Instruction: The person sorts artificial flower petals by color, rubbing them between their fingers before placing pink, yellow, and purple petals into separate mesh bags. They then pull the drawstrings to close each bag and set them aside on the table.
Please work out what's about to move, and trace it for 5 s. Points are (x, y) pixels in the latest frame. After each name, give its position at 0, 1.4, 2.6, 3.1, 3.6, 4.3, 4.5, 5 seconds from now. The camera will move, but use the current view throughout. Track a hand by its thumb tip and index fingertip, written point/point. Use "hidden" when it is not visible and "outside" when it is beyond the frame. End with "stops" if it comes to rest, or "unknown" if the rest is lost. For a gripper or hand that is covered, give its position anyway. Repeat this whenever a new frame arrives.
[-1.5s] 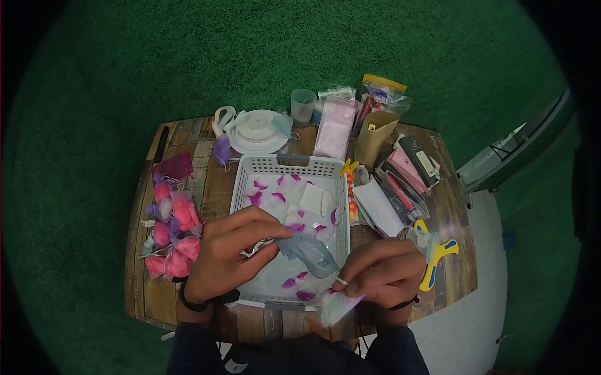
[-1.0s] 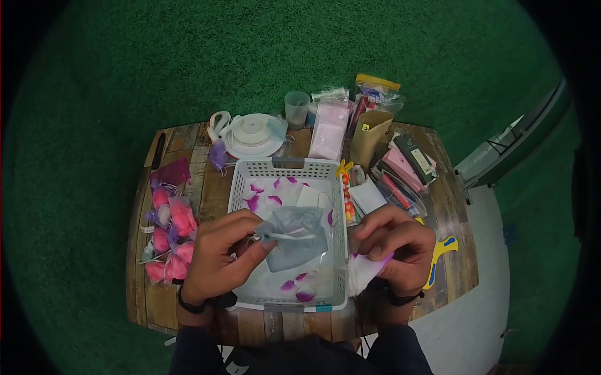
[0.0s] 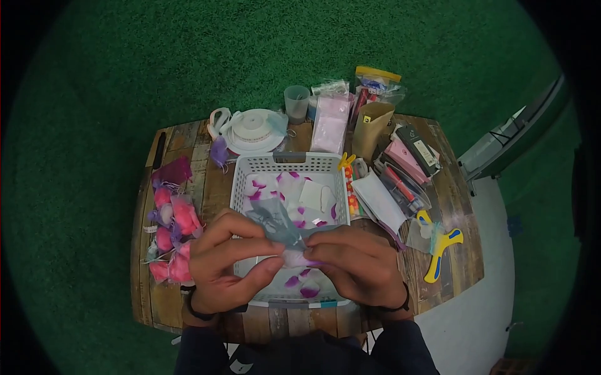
gray-blue mesh drawstring bag: (277, 225) (290, 215) (281, 227) (274, 209) (273, 211) (271, 245) (264, 236) (263, 230)
bunch of purple and white petals: (299, 259) (288, 244) (326, 300) (283, 269) hidden hidden hidden hidden
left hand: (278, 262)/(273, 245) (229, 241)/(232, 238) (255, 229)/(249, 225) (271, 235)/(264, 229) (271, 229)/(264, 223) (255, 245)/(256, 221) (248, 228)/(245, 217) (242, 223)/(238, 215)
right hand: (318, 262)/(313, 250) (315, 255)/(305, 244) (338, 301)/(336, 293) (309, 271)/(299, 263) (304, 275)/(288, 259) (303, 277)/(287, 263) stops

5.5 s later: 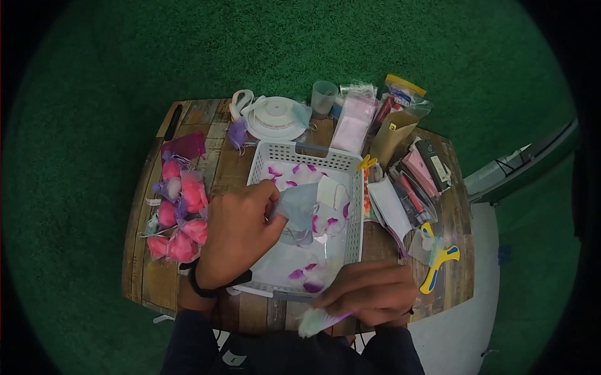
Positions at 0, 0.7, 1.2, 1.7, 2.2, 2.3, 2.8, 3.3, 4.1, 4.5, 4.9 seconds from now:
gray-blue mesh drawstring bag: (297, 213) (291, 188) (313, 212) (320, 228) (319, 238) (319, 240) (325, 246) (334, 248) (324, 249) (327, 244) (330, 254)
bunch of purple and white petals: (322, 320) (327, 231) (351, 229) (351, 239) (334, 238) (331, 240) (330, 241) (343, 240) (330, 244) stops
left hand: (276, 213)/(271, 204) (307, 240)/(302, 217) (336, 255)/(334, 243) (320, 239)/(306, 166) (328, 254)/(326, 226) (330, 257)/(327, 227) (337, 264)/(334, 225) (343, 270)/(340, 234) (317, 237)/(317, 225) (329, 263)/(328, 227) (335, 275)/(337, 235)
right hand: (334, 305)/(331, 300) (336, 227)/(345, 215) (348, 231)/(360, 221) (353, 254)/(367, 234) (341, 243)/(350, 232) (337, 243)/(345, 233) (334, 252)/(354, 216) (334, 249)/(358, 232) (326, 265)/(349, 234) (335, 261)/(346, 228) (334, 257)/(350, 237)

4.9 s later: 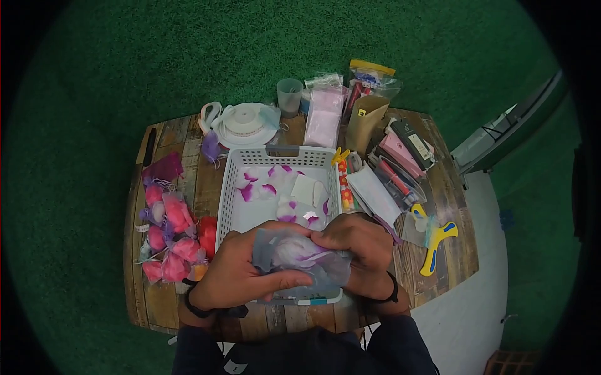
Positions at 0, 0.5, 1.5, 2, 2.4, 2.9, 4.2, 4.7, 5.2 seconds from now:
gray-blue mesh drawstring bag: (300, 259) (298, 261) (301, 250) (307, 249) (298, 252) (287, 249) (209, 204) stops
bunch of purple and white petals: (300, 252) (292, 255) (306, 243) (311, 240) (296, 233) (271, 232) hidden hidden hidden
left hand: (308, 280)/(305, 239) (305, 281)/(302, 235) (299, 276)/(293, 218) (312, 280)/(309, 213) (284, 234)/(287, 218) (290, 240)/(293, 222) (223, 191)/(228, 181) (305, 238)/(308, 226) (299, 231)/(300, 222)
right hand: (307, 261)/(318, 240) (307, 262)/(326, 247) (302, 262)/(309, 218) (309, 254)/(320, 225) (301, 256)/(304, 224) (309, 248)/(305, 226) (330, 206)/(330, 192) (321, 217)/(319, 212) (332, 211)/(329, 206)

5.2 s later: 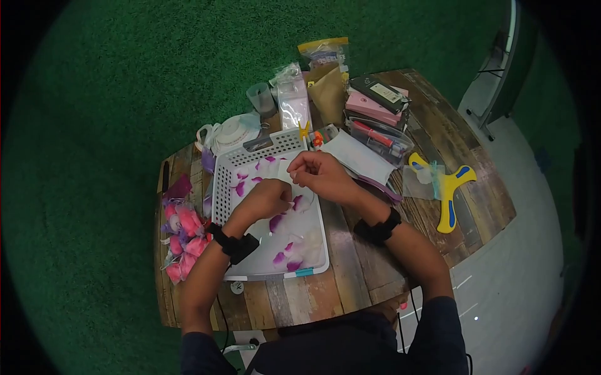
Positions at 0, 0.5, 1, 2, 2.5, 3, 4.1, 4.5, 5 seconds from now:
small stack of purple and white petals: (292, 199) (264, 216) (265, 210) (270, 188) (277, 198) (278, 200) (276, 197) (273, 204) (296, 244)
left hand: (285, 210)/(284, 201) (268, 218)/(260, 198) (266, 221)/(260, 204) (266, 191)/(260, 188) (270, 203)/(269, 194) (274, 206)/(272, 199) (272, 223)/(272, 220) (292, 260)/(278, 251) (279, 265)/(280, 257)
right hand: (294, 177)/(291, 174) (273, 211)/(263, 203) (270, 201)/(269, 199) (284, 182)/(285, 183) (284, 194)/(287, 193) (282, 196)/(284, 194) (282, 191)/(282, 190) (281, 198)/(282, 198) (299, 236)/(300, 231)

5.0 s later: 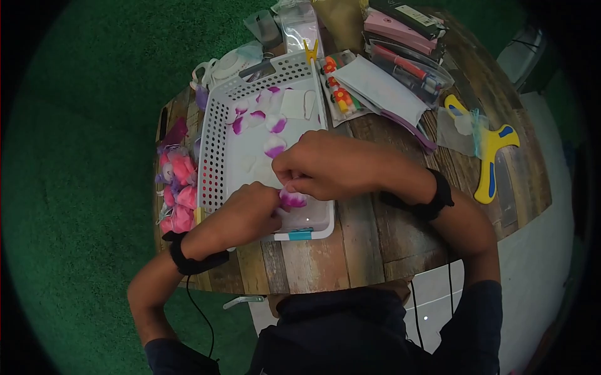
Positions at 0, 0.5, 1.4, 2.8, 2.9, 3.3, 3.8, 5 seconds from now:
small stack of purple and white petals: (292, 196) (280, 188) (257, 173) (268, 186) (266, 188) (262, 185) (273, 115) (284, 91)
purple and white petal: (280, 210) (247, 182) (253, 170) hidden hidden hidden hidden hidden
left hand: (274, 221)/(276, 210) (250, 188)/(249, 178) (249, 175)/(245, 151) (258, 182)/(255, 168) (258, 181)/(256, 173) (252, 174)/(249, 171) (251, 122)/(248, 123) (263, 134)/(259, 130)
right hand: (296, 186)/(297, 178) (291, 180)/(298, 177) (271, 168)/(272, 165) (266, 175)/(272, 178) (268, 177)/(275, 179) (256, 171)/(261, 171) (282, 108)/(282, 110) (297, 79)/(299, 84)

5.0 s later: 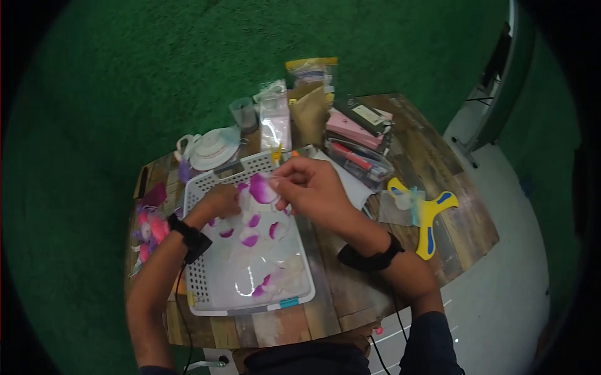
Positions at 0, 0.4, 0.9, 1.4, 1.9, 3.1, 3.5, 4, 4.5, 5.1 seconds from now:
small stack of purple and white petals: (264, 188) (259, 194) (255, 198) (259, 199) (254, 195) (247, 199) (250, 198) (262, 180) (265, 176) (259, 184)
purple and white petal: hidden (232, 196) (232, 200) (252, 202) (241, 202) hidden hidden hidden hidden hidden
purple and white petal: (249, 237) (249, 237) (249, 237) (249, 237) (249, 237) (249, 237) (249, 237) (249, 237) (249, 237) (238, 215)
left hand: (236, 213)/(233, 209) (239, 198)/(237, 194) (232, 193)/(238, 188) (242, 200)/(252, 181) (254, 215)/(249, 186) (237, 207)/(242, 193) (241, 204)/(248, 192) (249, 220)/(240, 228) (247, 233)/(242, 227) (232, 210)/(232, 211)
right hand: (273, 181)/(274, 183) (267, 189)/(268, 190) (264, 195)/(263, 188) (270, 197)/(265, 189) (271, 195)/(267, 185) (257, 203)/(251, 191) (259, 202)/(251, 191) (272, 180)/(269, 170) (277, 176)/(273, 168) (269, 186)/(266, 179)

